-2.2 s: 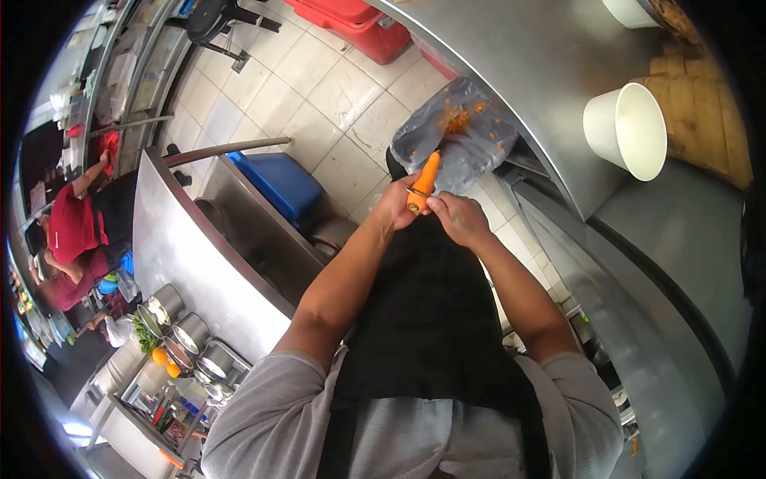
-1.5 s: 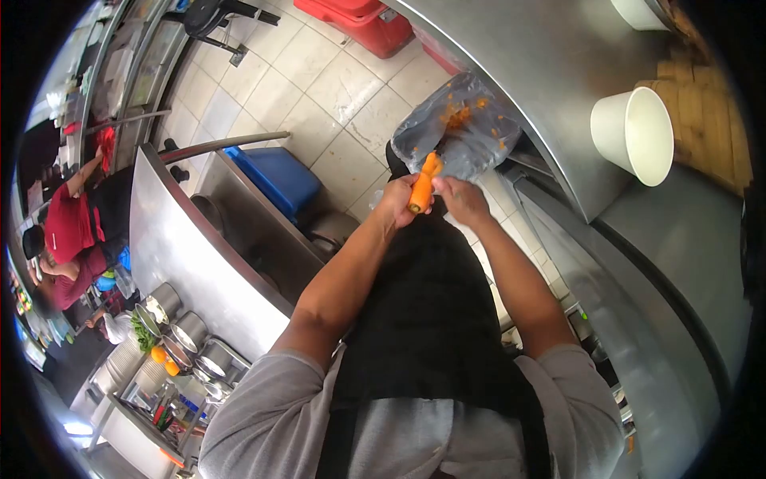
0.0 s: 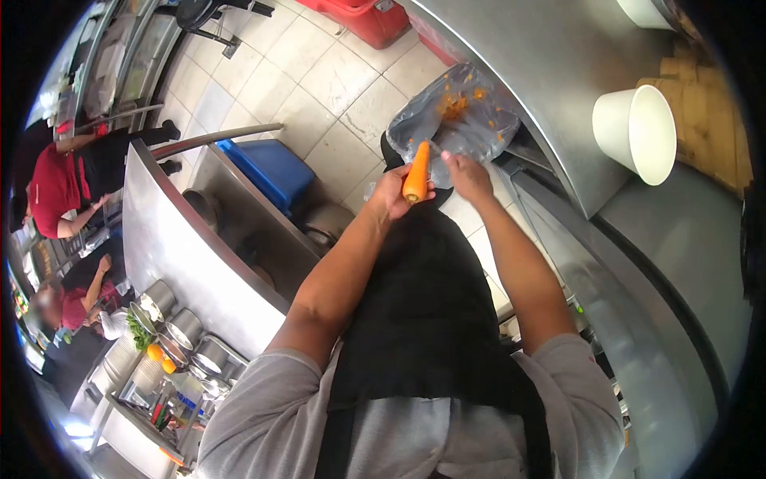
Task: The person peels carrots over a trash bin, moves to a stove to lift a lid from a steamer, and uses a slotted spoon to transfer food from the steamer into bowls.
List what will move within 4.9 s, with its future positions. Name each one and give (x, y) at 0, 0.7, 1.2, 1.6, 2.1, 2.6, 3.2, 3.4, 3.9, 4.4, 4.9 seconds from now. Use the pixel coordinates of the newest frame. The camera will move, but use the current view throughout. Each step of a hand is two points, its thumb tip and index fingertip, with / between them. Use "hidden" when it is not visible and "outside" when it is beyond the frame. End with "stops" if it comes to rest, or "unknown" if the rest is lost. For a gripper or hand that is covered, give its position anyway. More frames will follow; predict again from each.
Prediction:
metal peeler with pink handle: (444, 154) (419, 189) (447, 154) (436, 175) (416, 196) (434, 186) (446, 156) (446, 168) (441, 163) (420, 189) (419, 194)
left hand: (409, 157)/(426, 162) (407, 157)/(424, 166) (407, 163)/(424, 168) (413, 165)/(430, 174) (405, 160)/(422, 169) (407, 164)/(423, 170) (408, 165)/(423, 176) (404, 159)/(422, 168) (416, 168)/(431, 177) (409, 159)/(426, 169) (410, 162)/(427, 166)
right hand: (447, 148)/(452, 161) (425, 190)/(434, 196) (448, 151)/(453, 165) (437, 169)/(444, 181) (425, 195)/(432, 201) (436, 179)/(443, 190) (448, 152)/(456, 163) (447, 164)/(455, 171) (442, 157)/(450, 170) (423, 188)/(433, 194) (426, 191)/(434, 196)

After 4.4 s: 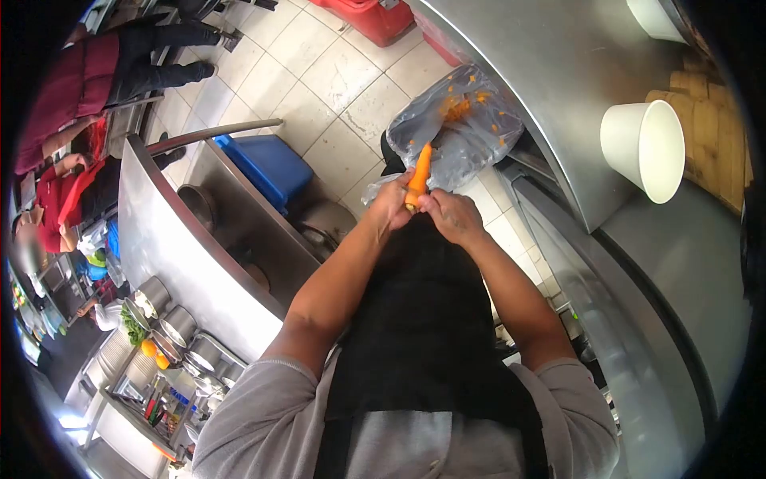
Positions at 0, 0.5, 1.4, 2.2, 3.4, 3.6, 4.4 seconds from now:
orange carrot: (419, 176) (420, 176) (415, 197) (412, 105) (432, 199) (435, 192) (428, 202)
metal peeler with pink handle: (419, 195) (418, 200) (459, 166) (494, 144) (453, 184) (458, 182) (442, 185)
left hand: (409, 163)/(426, 173) (410, 166)/(428, 170) (415, 189)/(419, 196) (438, 84)/(432, 58) (454, 197)/(443, 176) (452, 195)/(440, 173) (447, 198)/(438, 178)
right hand: (423, 195)/(432, 201) (426, 198)/(433, 203) (459, 161)/(465, 174) (485, 137)/(479, 140) (457, 181)/(463, 185) (467, 172)/(471, 181) (455, 178)/(461, 186)

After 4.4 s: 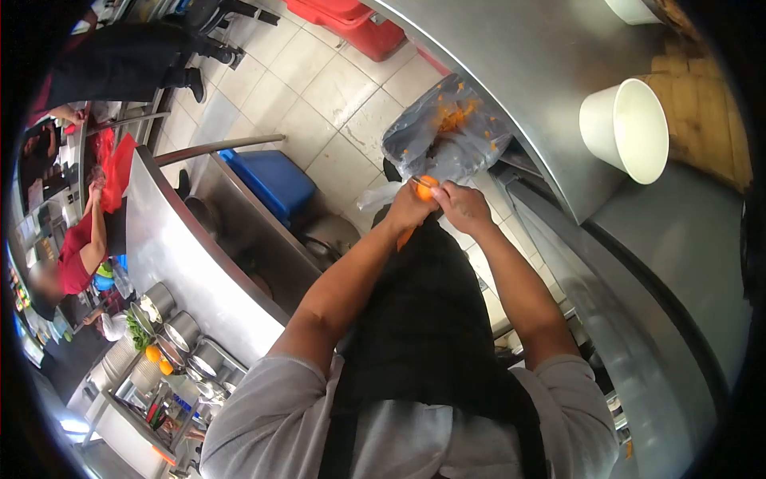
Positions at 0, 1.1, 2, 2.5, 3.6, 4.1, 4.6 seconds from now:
orange carrot: (419, 206) (425, 216) (422, 199) (391, 145) outside outside hidden
metal peeler with pink handle: (431, 188) (448, 191) (451, 182) (473, 208) (419, 209) (222, 448) hidden
left hand: (436, 200)/(428, 182) (446, 207)/(438, 190) (426, 202)/(416, 192) (408, 147)/(393, 118) (350, 379)/(343, 364) (353, 442)/(351, 436) (417, 406)/(421, 404)
right hand: (442, 180)/(451, 189) (448, 182)/(455, 189) (457, 180)/(466, 190) (464, 209)/(473, 203) (393, 209)/(401, 207) (223, 449)/(223, 446) (185, 431)/(184, 424)

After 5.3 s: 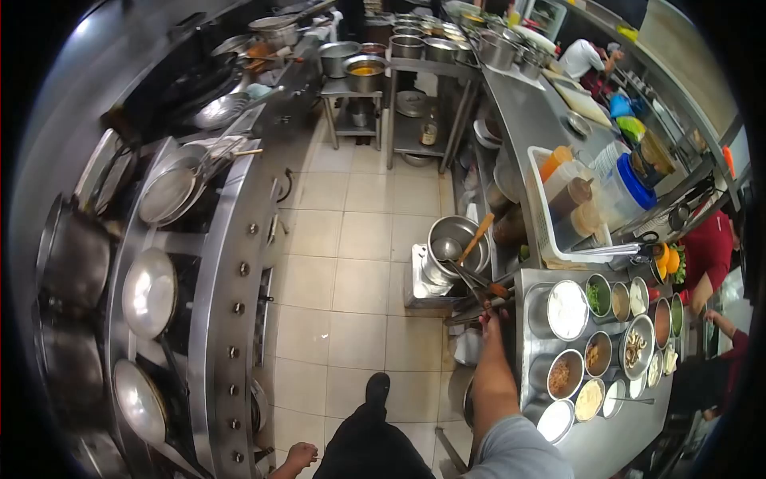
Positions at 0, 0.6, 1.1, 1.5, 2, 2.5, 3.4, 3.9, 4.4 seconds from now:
long metal tongs: (474, 289) (374, 469) outside outside outside (124, 471) hidden hidden hidden
left hand: (315, 446)/(318, 450) outside unknown
right hand: (489, 300)/(489, 299) (380, 472)/(381, 467) outside outside unknown

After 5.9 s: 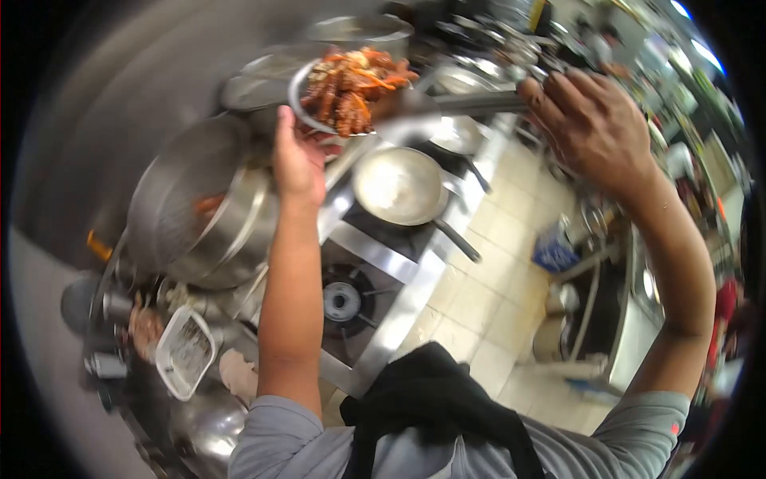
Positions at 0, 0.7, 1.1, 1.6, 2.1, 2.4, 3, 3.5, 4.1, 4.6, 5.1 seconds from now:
long metal tongs: (473, 104) (686, 343) (657, 377) (659, 376) (662, 379) (654, 394) (610, 305) (368, 83) (260, 135) (245, 163) (238, 173)
small metal bowl of chicken feet: (347, 93) (670, 284) (648, 343) (646, 350) (656, 355) stops
small metal bowl of chicken feet: (209, 206) (209, 206) (209, 206) (209, 206) (209, 206) (209, 206) (209, 206) (209, 206) (209, 206) (202, 230) (195, 237)
left hand: (282, 106)/(310, 98) (671, 267)/(672, 265) (646, 325)/(647, 324) (621, 321)/(614, 325) (511, 334)/(502, 337) (508, 336)/(500, 335) (552, 325)/(546, 324) (270, 378)/(267, 374) (212, 381)/(218, 383) stops
right hand: (544, 109)/(530, 78) (699, 363)/(704, 357) (661, 393)/(666, 389) (658, 393)/(660, 391) (662, 391)/(663, 391) (649, 407)/(648, 411) (659, 329)/(646, 319) (395, 89)/(390, 47) (218, 133)/(236, 111) (205, 161)/(223, 140) (202, 176)/(222, 149)

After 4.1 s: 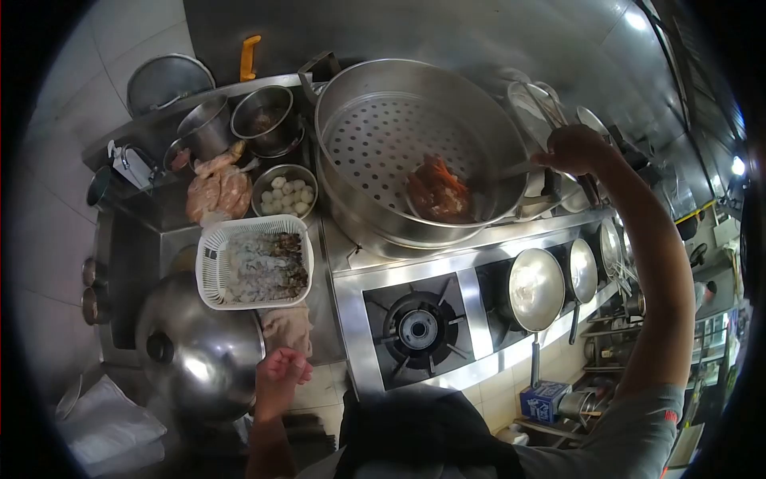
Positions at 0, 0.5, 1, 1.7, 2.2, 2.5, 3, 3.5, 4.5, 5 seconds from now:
long metal tongs: (522, 168) (488, 171) (475, 172) (516, 143) (612, 286) (617, 415) outside outside (584, 425) hidden
small metal bowl of chicken feet: (439, 194) (412, 191) (395, 185) (431, 138) (578, 278) (602, 398) outside outside outside hidden
left hand: (301, 354)/(301, 355) (297, 356)/(299, 358) (301, 354)/(301, 355) (428, 243)/(404, 198) (573, 300)/(569, 278) (601, 411)/(603, 400) outside outside (517, 415)/(514, 410) (451, 439)/(442, 441)
right hand: (538, 153)/(563, 157) (501, 155)/(523, 154) (485, 163)/(512, 158) (540, 132)/(569, 144) (648, 301)/(659, 313) (638, 432)/(641, 439) outside outside (564, 441)/(562, 441) (566, 430)/(562, 428)

